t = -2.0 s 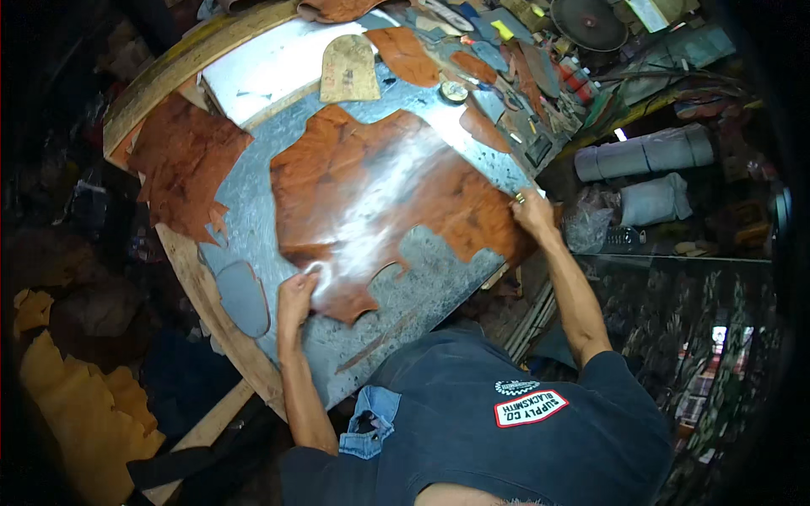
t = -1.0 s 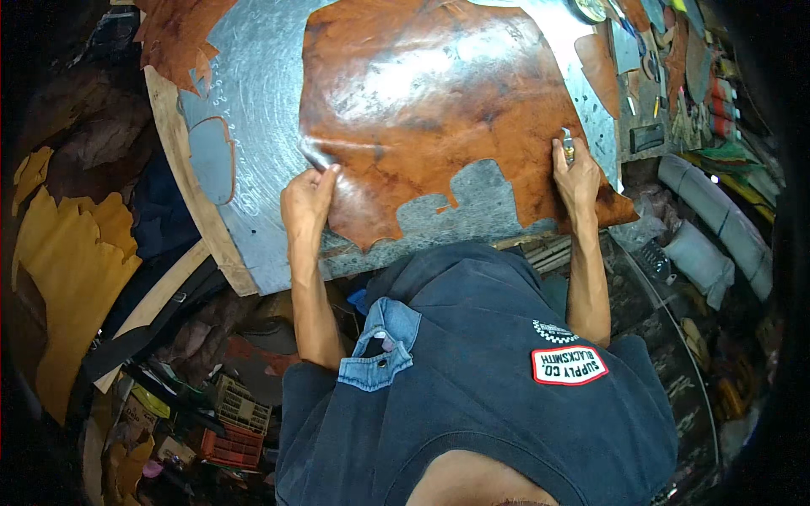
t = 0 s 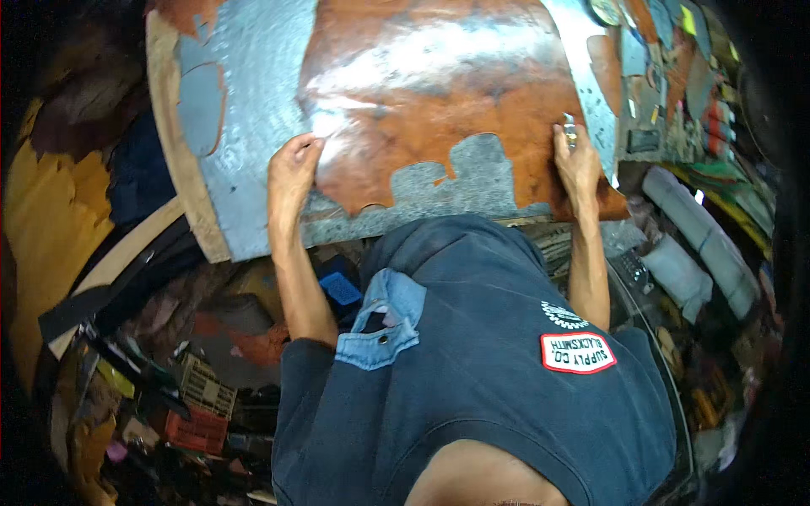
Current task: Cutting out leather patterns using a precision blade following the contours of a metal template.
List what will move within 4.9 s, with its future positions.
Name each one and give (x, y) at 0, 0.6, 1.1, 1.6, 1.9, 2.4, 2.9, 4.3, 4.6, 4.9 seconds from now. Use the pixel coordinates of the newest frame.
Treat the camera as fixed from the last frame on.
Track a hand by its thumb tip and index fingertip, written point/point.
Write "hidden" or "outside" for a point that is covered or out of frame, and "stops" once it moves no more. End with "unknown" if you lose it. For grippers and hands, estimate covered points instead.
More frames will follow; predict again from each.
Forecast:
large brown leather hide with cut-out notches: (437, 91) (428, 82) (421, 79) (433, 82) (433, 76) (394, 52) (388, 54) (405, 51) (397, 46) (397, 46)
small cutting knife with brass collar: (570, 132) (566, 133) (560, 135) (561, 137) (560, 134) (562, 140) (564, 169) (586, 279) (581, 266) (557, 255)
left hand: (323, 142)/(314, 136) (315, 135)/(308, 119) (298, 127)/(299, 117) (357, 93)/(324, 77) (368, 93)/(317, 60) (278, 50)/(251, 44) (286, 43)/(262, 16) (457, 225)/(467, 184) (447, 219)/(458, 184) (249, 91)/(201, 76)
right hand: (559, 128)/(568, 132) (555, 130)/(565, 133) (551, 130)/(561, 137) (552, 133)/(561, 140) (551, 130)/(561, 137) (549, 134)/(558, 136) (553, 163)/(562, 159) (575, 263)/(577, 266) (572, 254)/(579, 252) (547, 250)/(557, 245)

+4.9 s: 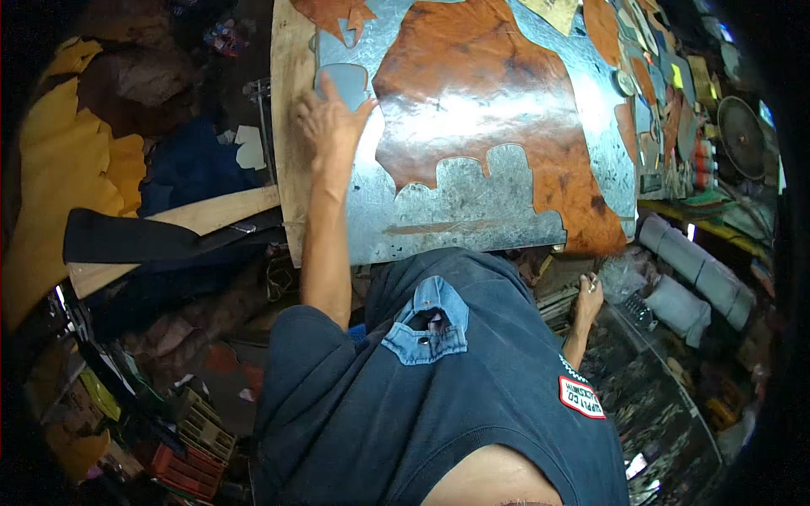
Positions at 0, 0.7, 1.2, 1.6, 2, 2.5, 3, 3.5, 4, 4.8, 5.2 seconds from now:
small cutting knife with brass collar: (591, 283) (577, 291) (575, 285) (567, 257) (565, 214) (563, 185) (559, 179) (624, 169) (616, 164) (623, 166) (594, 209)
grey rounded template stacked with cut leather pieces: (346, 85) (323, 90) (319, 80) (423, 109) (545, 200) (561, 167) (562, 159) (624, 127) (613, 132) stops
left hand: (377, 103)/(333, 73) (335, 88)/(289, 65) (325, 80)/(287, 53) (414, 143)/(394, 72) (504, 213)/(534, 153) (513, 164)/(535, 157) (525, 164)/(539, 151) (594, 112)/(586, 101) (507, 93)/(501, 67) (402, 63)/(359, 43) (389, 68)/(365, 64)
right hand: (584, 280)/(590, 276) (569, 285)/(575, 281) (566, 281)/(574, 276) (567, 246)/(558, 242) (550, 203)/(547, 194) (554, 179)/(560, 161) (554, 172)/(563, 147) (612, 158)/(615, 146) (610, 158)/(609, 153) (614, 159)/(613, 156) (585, 216)/(594, 201)

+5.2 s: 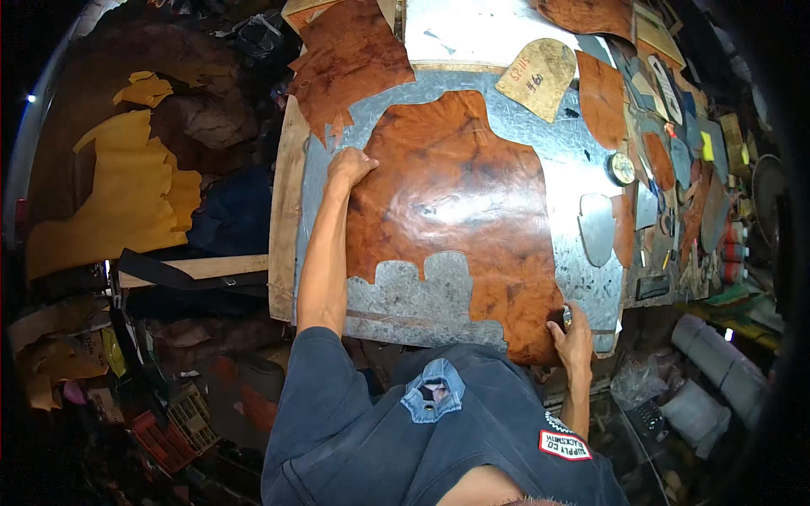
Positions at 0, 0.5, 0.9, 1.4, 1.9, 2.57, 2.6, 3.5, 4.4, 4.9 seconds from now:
large brown leather hide with cut-out notches: (453, 196) (450, 206) (465, 210) (460, 208) (473, 232) (482, 228) (481, 227) (476, 227) (463, 219) outside
small cutting knife with brass collar: (567, 316) (578, 364) (570, 382) (565, 398) (569, 418) (548, 416) (549, 415) (555, 415) (552, 415) outside
left hand: (377, 167)/(362, 161) (388, 155)/(376, 148) (350, 114)/(323, 104) (329, 86)/(324, 90) (427, 178)/(413, 142) (441, 148)/(426, 124) (440, 147)/(426, 125) (428, 143)/(437, 135) (411, 129)/(420, 127) (229, 42)/(239, 34)
right hand: (554, 323)/(569, 307) (562, 363)/(569, 363) (557, 379)/(567, 383) (549, 385)/(553, 386) (558, 409)/(560, 409) (539, 407)/(548, 404) (539, 405)/(549, 402) (545, 407)/(555, 402) (544, 403)/(550, 401) outside

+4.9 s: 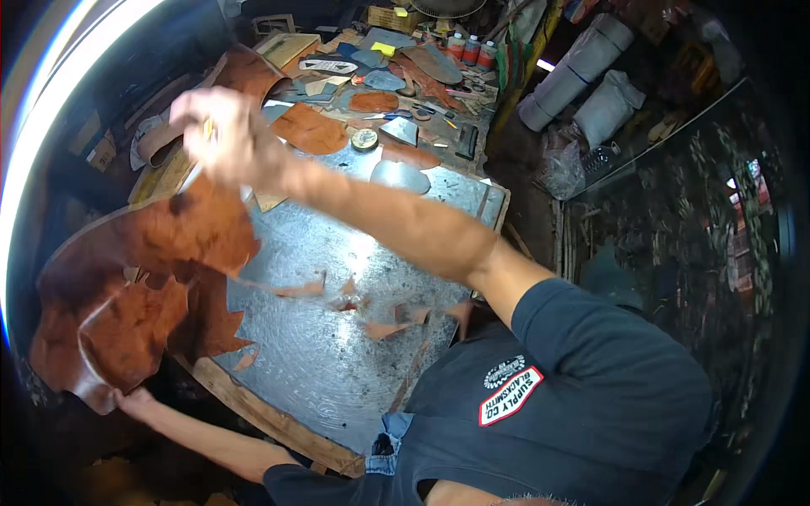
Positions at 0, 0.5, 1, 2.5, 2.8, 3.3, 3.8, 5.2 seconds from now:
large brown leather hide with cut-out notches: (139, 272) (187, 341) (281, 372) (281, 372) (281, 372) (281, 372) (290, 358) (263, 352)
small cutting knife with brass collar: (209, 130) (419, 320) (409, 321) (366, 305) (362, 303) (385, 305) (490, 295) (535, 276)
bunch of small leather offcuts: (380, 314) (380, 314) (247, 331) (479, 284) (479, 284) (479, 284) (479, 284) hidden
left hand: (115, 384)/(113, 374) (221, 364)/(226, 351) (267, 304)/(261, 305) (356, 310)/(347, 297) (356, 308)/(353, 298) (355, 306)/(350, 297) (244, 339)/(201, 338) (146, 341)/(146, 346)
right hand: (202, 151)/(188, 137) (423, 327)/(401, 314) (408, 326)/(399, 314) (372, 309)/(363, 302) (372, 306)/(363, 300) (396, 307)/(386, 298) (493, 294)/(492, 287) (534, 277)/(535, 270)

